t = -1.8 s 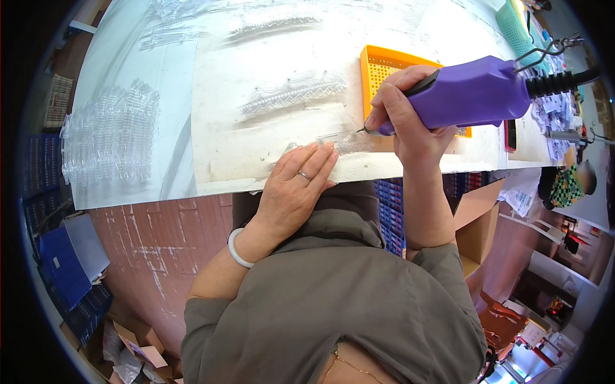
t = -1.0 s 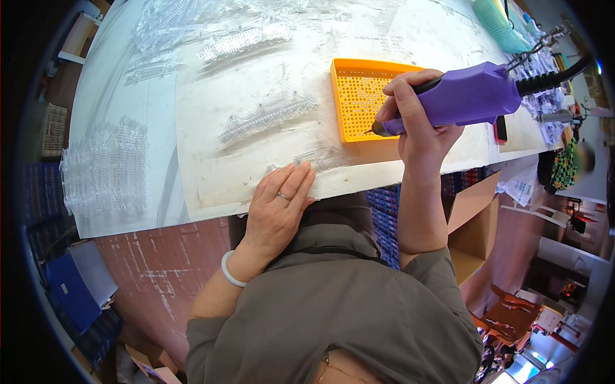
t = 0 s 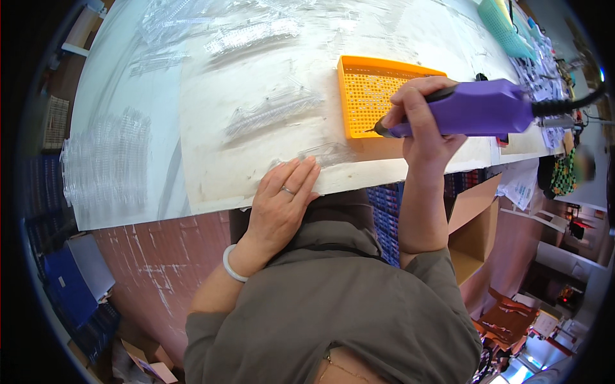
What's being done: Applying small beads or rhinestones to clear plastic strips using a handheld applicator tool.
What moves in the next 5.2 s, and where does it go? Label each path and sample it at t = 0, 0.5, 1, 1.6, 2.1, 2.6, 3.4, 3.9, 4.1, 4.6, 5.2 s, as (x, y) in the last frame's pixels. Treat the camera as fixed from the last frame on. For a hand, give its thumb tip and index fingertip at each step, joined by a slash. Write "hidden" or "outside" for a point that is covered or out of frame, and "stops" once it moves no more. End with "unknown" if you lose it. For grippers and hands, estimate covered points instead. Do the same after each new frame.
purple electric screwdriver: (463, 109) (410, 112) (398, 113) (394, 115) (374, 99) (412, 104) (455, 96) (454, 101) (454, 102) (470, 114) (338, 118)
clear plastic strip: (311, 156) (311, 161) (309, 161) (309, 161) (308, 162) (312, 159) (310, 159) (310, 159) (310, 160) (309, 158) (300, 164)
right hand: (400, 93)/(406, 95) (333, 109)/(344, 110) (323, 114)/(334, 99) (316, 116)/(326, 110) (285, 120)/(296, 131) (333, 111)/(345, 101) (399, 83)/(406, 80) (398, 87)/(406, 84) (397, 88)/(406, 85) (431, 87)/(437, 82) (260, 134)/(268, 134)

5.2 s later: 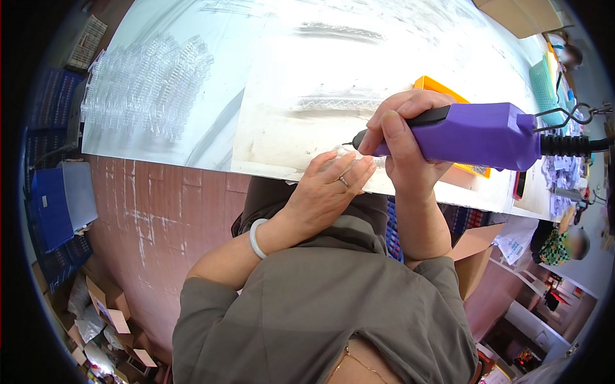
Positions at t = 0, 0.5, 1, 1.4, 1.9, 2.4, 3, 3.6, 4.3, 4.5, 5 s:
purple electric screwdriver: (459, 134) (451, 129) (432, 120) (524, 139) (490, 189) (498, 196) (486, 185) (455, 165) (466, 181) (473, 172) (473, 177)
clear plastic strip: (357, 156) (357, 156) (356, 161) (376, 149) (356, 109) (353, 99) (354, 14) hidden hidden hidden hidden
small stack of clear plastic strips: (339, 101) (339, 101) (339, 101) (339, 101) (339, 101) (353, 96) (356, 12) hidden hidden hidden hidden
left hand: (357, 188)/(374, 165) (359, 189)/(367, 175) (358, 192)/(370, 169) (358, 178)/(375, 156) (327, 121)/(341, 103) (329, 108)/(353, 77) (332, 22)/outside unknown
right hand: (382, 117)/(392, 121) (373, 116)/(380, 116) (346, 124)/(359, 113) (479, 104)/(495, 104) (447, 174)/(465, 170) (461, 177)/(478, 170) (449, 170)/(458, 169) (421, 160)/(427, 154) (429, 168)/(435, 165) (432, 161)/(443, 154) (434, 165)/(450, 156)

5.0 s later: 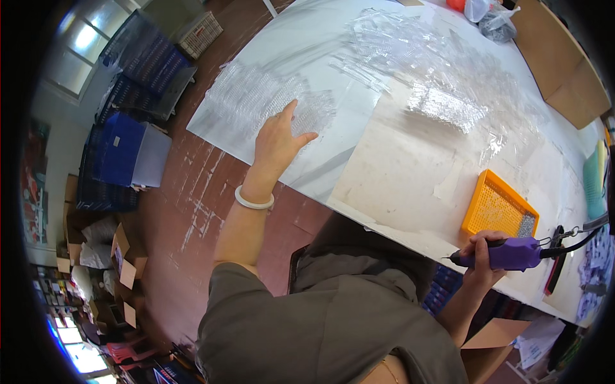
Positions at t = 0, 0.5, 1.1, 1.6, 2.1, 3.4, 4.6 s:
purple electric screwdriver: (504, 254) (505, 259) (534, 280) (537, 278) (552, 245) (550, 231) (525, 164)
clear plastic strip: hidden (311, 110) (433, 227) (422, 185) (429, 169) (429, 176) (433, 177)
clear plastic strip: hidden (313, 110) (440, 228) (430, 188) (437, 204) stops
clear plastic strip: hidden (311, 110) (433, 231) (423, 229) stops
left hand: (311, 135)/(294, 105) (307, 137)/(293, 106) (411, 236)/(437, 214) (408, 193)/(419, 174) (411, 181)/(428, 155) (424, 209)/(432, 182) (428, 200)/(434, 180)
right hand: (477, 240)/(491, 235) (476, 244)/(491, 239) (515, 256)/(526, 255) (517, 254)/(527, 252) (535, 221)/(539, 221) (534, 206)/(535, 207) (494, 145)/(497, 142)

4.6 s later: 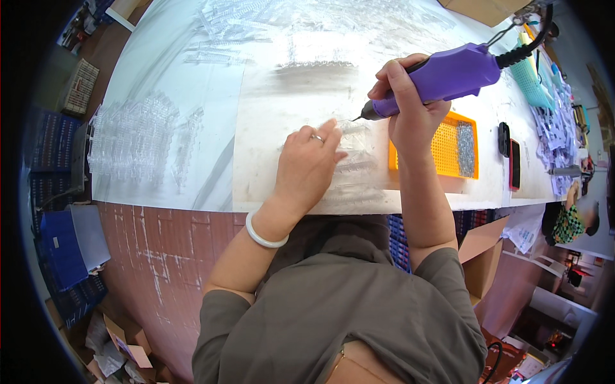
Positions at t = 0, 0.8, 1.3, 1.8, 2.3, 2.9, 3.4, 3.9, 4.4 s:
purple electric screwdriver: (442, 80) (471, 113) (457, 104) (430, 80) (422, 77) (424, 76) (417, 70) (462, 77) (489, 133)
left hand: (339, 156)/(337, 133) (345, 156)/(345, 149) (346, 152)/(346, 133) (344, 160)/(344, 133) (345, 160)/(344, 132) (345, 161)/(344, 132) (347, 162)/(344, 131) (350, 161)/(345, 133) (346, 164)/(338, 136)
right hand: (392, 70)/(395, 66) (415, 94)/(419, 95) (403, 87)/(410, 87) (380, 70)/(379, 73) (374, 71)/(373, 73) (373, 71)/(375, 69) (367, 67)/(370, 66) (411, 63)/(414, 55) (455, 117)/(457, 112)

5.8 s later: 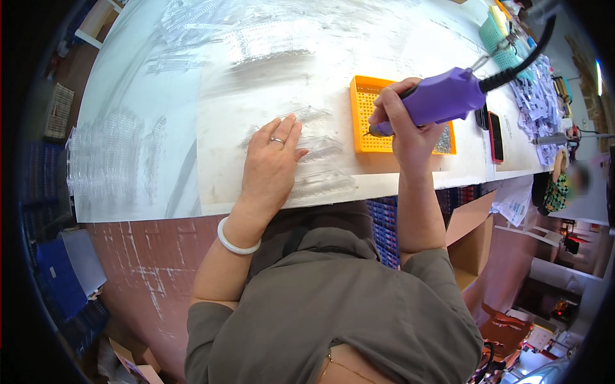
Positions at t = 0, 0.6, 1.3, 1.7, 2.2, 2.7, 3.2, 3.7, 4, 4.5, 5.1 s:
purple electric screwdriver: (434, 101) (374, 50) (328, 47) (309, 52) (436, 60) (445, 91) (443, 95) (455, 85) (353, 48) (288, 54) (285, 62)
clear plastic strip: (290, 119) (283, 124) (282, 126) (283, 127) (286, 123) (288, 120) (287, 120) (286, 121) (287, 127) (281, 126) (281, 130)
left hand: (300, 151)/(297, 125) (306, 157)/(297, 129) (310, 161)/(298, 127) (309, 163)/(299, 130) (300, 159)/(293, 131) (298, 164)/(279, 131) unknown
right hand: (386, 94)/(390, 94) (310, 53)/(316, 51) (271, 62)/(275, 66) (251, 78)/(256, 76) (392, 47)/(394, 43) (405, 80)/(407, 76) (400, 84)/(404, 81) (410, 69)/(415, 70) (285, 55)/(291, 48) (234, 75)/(240, 71) (227, 89)/(233, 85)

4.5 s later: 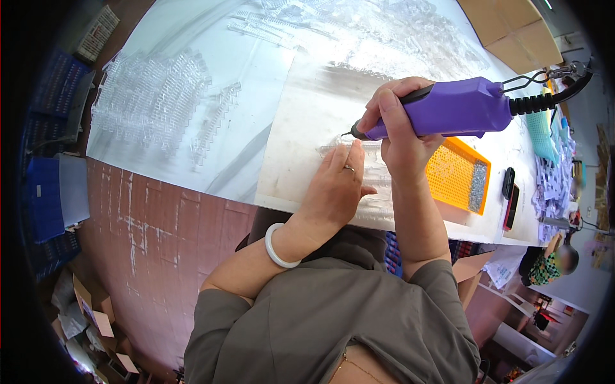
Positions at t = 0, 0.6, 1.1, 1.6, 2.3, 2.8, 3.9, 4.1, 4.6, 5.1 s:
purple electric screwdriver: (442, 109) (436, 114) (438, 93) (362, 111) (501, 178) (507, 208) (431, 98) (428, 99) (441, 105) (518, 191)
clear plastic strip: (359, 144) (358, 148) (363, 136) (362, 142) (362, 149) (365, 147) (357, 148) (357, 147) (359, 145) (370, 121)
left hand: (373, 192)/(360, 150) (377, 196)/(354, 158) (381, 186)/(362, 148) (363, 192)/(350, 165) (354, 178)/(354, 151) (358, 179)/(356, 154) (362, 182)/(357, 155) (358, 181)/(359, 153) (375, 194)/(359, 153) (364, 190)/(373, 166)
right hand: (381, 95)/(390, 95) (367, 103)/(378, 105) (365, 89)/(379, 79) (326, 118)/(334, 117) (477, 164)/(483, 158) (487, 188)/(494, 182) (371, 89)/(377, 87) (368, 90)/(374, 89) (370, 91)/(380, 90) (502, 169)/(505, 168)

